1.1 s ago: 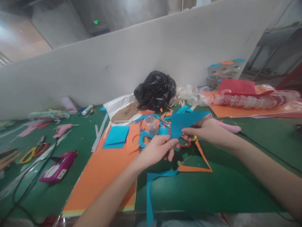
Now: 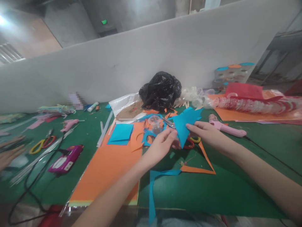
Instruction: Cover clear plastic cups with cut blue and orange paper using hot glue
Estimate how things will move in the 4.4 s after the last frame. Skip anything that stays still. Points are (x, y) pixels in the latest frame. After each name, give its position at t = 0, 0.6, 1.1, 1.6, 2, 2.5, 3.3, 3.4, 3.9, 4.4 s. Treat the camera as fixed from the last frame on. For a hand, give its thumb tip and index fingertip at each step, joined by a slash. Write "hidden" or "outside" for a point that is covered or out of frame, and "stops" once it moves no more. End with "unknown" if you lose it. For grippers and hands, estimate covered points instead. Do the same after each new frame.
blue paper piece: (184, 125) (181, 131) (184, 133) (181, 140) (180, 137) (180, 137) (179, 140) (179, 140) (182, 144) (184, 143)
left hand: (179, 130)/(177, 140) (172, 128)/(172, 127) (172, 130)/(174, 131) (179, 136)/(178, 134) (175, 132)/(175, 131) (174, 131)/(174, 131) (177, 133)/(176, 137) (177, 133)/(176, 138) (180, 136)/(178, 143) (182, 138)/(182, 144)
right hand: (181, 126)/(193, 135) (180, 131)/(186, 133) (184, 127)/(179, 129) (178, 137)/(175, 128) (178, 137)/(184, 142) (180, 138)/(185, 145) (178, 143)/(184, 147) (178, 143)/(185, 147) (178, 138)/(181, 141) (178, 132)/(181, 137)

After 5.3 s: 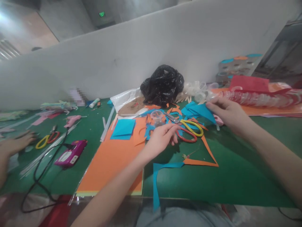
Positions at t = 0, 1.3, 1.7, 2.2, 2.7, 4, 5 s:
blue paper piece: (203, 112) (163, 111) (161, 110) (160, 108) (159, 108) (165, 106) (163, 107)
red and yellow scissors: (182, 126) (184, 120) (201, 101) (194, 114) (188, 125) (187, 125) (186, 128)
left hand: (178, 126)/(182, 132) (166, 118)/(163, 119) (162, 117)/(160, 115) (164, 117)/(161, 119) (164, 116)/(160, 119) (168, 116)/(165, 122) (172, 117)/(164, 123)
right hand: (202, 104)/(207, 111) (187, 124)/(188, 123) (199, 111)/(195, 116) unknown

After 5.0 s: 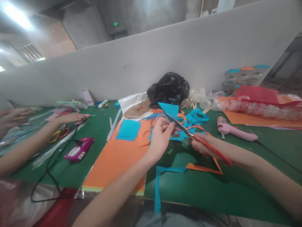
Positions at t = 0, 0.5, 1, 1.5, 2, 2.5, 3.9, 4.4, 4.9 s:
blue paper piece: (169, 111) (167, 111) (169, 111) (171, 113) (171, 112) (172, 115) (172, 116) (174, 118) (176, 120)
left hand: (178, 121)/(170, 126) (175, 120)/(169, 126) (178, 121)/(171, 127) (180, 123)/(172, 129) (176, 120)/(171, 128) (185, 126)/(178, 134) (176, 120)/(172, 128) (178, 124)/(173, 130) (181, 127)/(176, 135)
right hand: (189, 143)/(195, 149) (183, 143)/(194, 149) (186, 142)/(192, 149) (186, 144)/(192, 153) (186, 141)/(193, 150) (189, 142)/(191, 154) (186, 142)/(193, 150) stops

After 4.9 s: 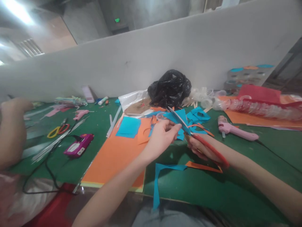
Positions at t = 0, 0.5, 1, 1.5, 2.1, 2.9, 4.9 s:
blue paper piece: (176, 117) (176, 119) (184, 127) (184, 132) (186, 138) (183, 129) (191, 134)
red and yellow scissors: (190, 132) (191, 130) (205, 123) (207, 123) (193, 131) (188, 135) (188, 135)
left hand: (182, 124)/(176, 132) (186, 123)/(178, 132) (190, 130)/(184, 136) (182, 136)/(182, 133) (182, 134)/(187, 132) (186, 130)/(180, 124) (179, 121)/(175, 120)
right hand: (185, 138)/(192, 149) (184, 136)/(196, 150) (187, 130)/(196, 137) (202, 123)/(208, 127) (194, 130)/(198, 132) (184, 139)/(188, 130) (190, 127)/(187, 129)

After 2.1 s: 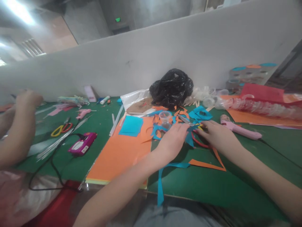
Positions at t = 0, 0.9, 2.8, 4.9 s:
blue paper piece: (190, 136) (186, 126) (195, 131) (195, 132)
red and yellow scissors: (196, 129) (190, 133) stops
pink hot glue gun: (235, 128) (235, 128) (235, 128) (221, 113)
small clear plastic cup: (165, 119) (165, 119) hidden (159, 112)
left hand: (184, 133)/(189, 130) (188, 129)/(183, 123) (181, 120)/(177, 119) (164, 114)/(160, 111)
right hand: (196, 128)/(200, 131) (187, 137)/(190, 128) (192, 125)/(189, 128) (211, 120)/(220, 126)

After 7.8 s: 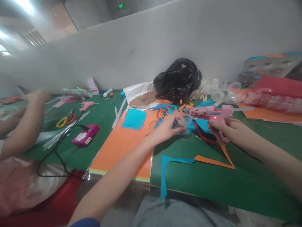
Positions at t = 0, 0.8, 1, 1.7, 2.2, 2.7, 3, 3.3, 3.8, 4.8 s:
small clear plastic cup: (184, 122) (184, 121) (184, 121) (179, 119) (178, 118) (178, 118) (178, 118) (178, 118) (175, 116) (175, 116)
left hand: (187, 129)/(183, 124) (186, 129)/(182, 125) (186, 129)/(181, 126) (182, 125)/(177, 124) (182, 125)/(177, 122) (182, 125)/(179, 120) (182, 124)/(178, 123) (182, 124)/(176, 123) (179, 122)/(173, 122) (179, 122)/(174, 122)
right hand: (206, 120)/(212, 133) (207, 121)/(216, 135) (207, 120)/(216, 135) (210, 120)/(212, 131) (208, 120)/(225, 138) (209, 121)/(227, 140) (209, 121)/(228, 141) (209, 121)/(222, 138) (208, 122)/(224, 143) (205, 124)/(221, 144)

